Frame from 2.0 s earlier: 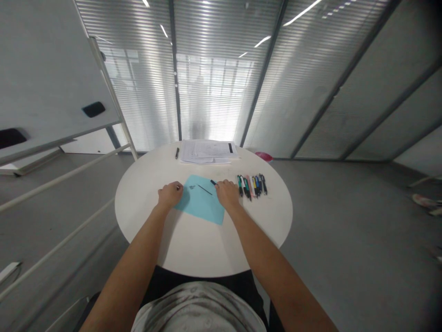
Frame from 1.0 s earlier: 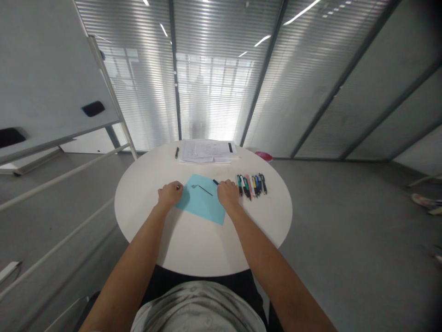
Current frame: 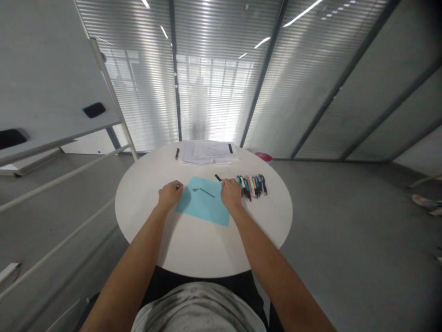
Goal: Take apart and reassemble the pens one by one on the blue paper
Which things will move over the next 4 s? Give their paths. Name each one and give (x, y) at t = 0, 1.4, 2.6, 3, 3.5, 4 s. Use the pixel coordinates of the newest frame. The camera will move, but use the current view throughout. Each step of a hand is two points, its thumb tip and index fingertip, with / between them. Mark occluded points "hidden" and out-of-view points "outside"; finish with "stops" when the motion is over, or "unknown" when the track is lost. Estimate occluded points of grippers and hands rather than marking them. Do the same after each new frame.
black and white pen barrel: (220, 180) (205, 191) stops
left hand: (180, 187)/(182, 187) (201, 190)/(203, 186) (195, 182)/(196, 182) (199, 186)/(199, 188) (200, 186)/(196, 186) (198, 185)/(201, 184)
right hand: (224, 183)/(223, 183) (200, 186)/(201, 187) (204, 189)/(204, 189) stops

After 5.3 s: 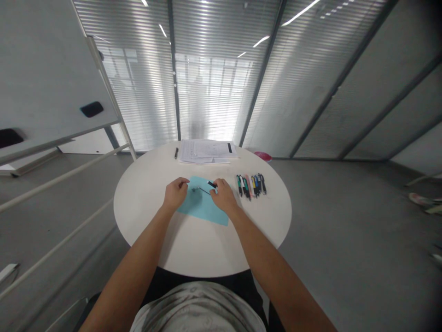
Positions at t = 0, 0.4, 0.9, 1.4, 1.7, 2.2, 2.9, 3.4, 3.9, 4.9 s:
black and white pen barrel: (214, 186) (215, 188) (217, 186) (216, 188) (234, 198) stops
thin pen ink refill: (205, 192) (205, 192) (205, 192) (205, 192) (206, 190) (206, 189) (211, 183) (207, 185) (208, 189) (205, 192)
left hand: (185, 185)/(189, 183) (180, 185)/(184, 185) (186, 190)/(190, 187) (191, 190)/(193, 189) (192, 190)/(193, 190) (191, 189)/(191, 190) (191, 184)/(192, 182) (195, 184)/(194, 184) (197, 186)/(196, 185) (201, 192)/(202, 193)
right hand: (214, 190)/(213, 186) (213, 190)/(212, 190) (220, 190)/(218, 183) (217, 190)/(215, 186) (209, 192)/(209, 192) (211, 189)/(211, 190) (212, 183)/(209, 184) (206, 187)/(202, 184) (206, 189)/(201, 185) (207, 195)/(201, 188)

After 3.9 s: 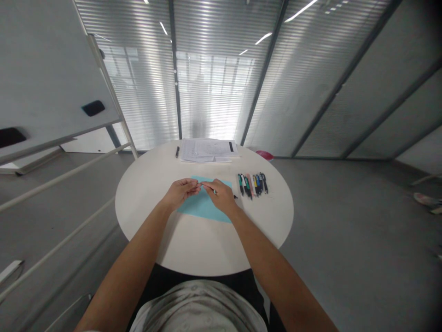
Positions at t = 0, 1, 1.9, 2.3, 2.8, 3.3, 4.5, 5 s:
black and white pen barrel: (235, 196) (235, 196) (216, 188) (217, 187) (214, 183) (211, 182) (207, 187) (221, 182)
thin pen ink refill: (208, 187) (205, 190) (199, 180) (198, 178) (196, 176) (196, 177) (198, 183) hidden
left hand: (196, 183)/(196, 183) (201, 190)/(202, 191) (195, 182)/(195, 182) (192, 179)/(192, 179) (190, 177)/(189, 178) (188, 176)/(187, 178) (200, 187)/(201, 183) (189, 186)/(189, 180)
right hand: (206, 187)/(201, 182) (207, 193)/(201, 186) (219, 188)/(218, 182) (219, 187)/(218, 187) (212, 185)/(210, 178) (211, 186)/(205, 177) (203, 189)/(201, 186) (220, 174)/(221, 169)

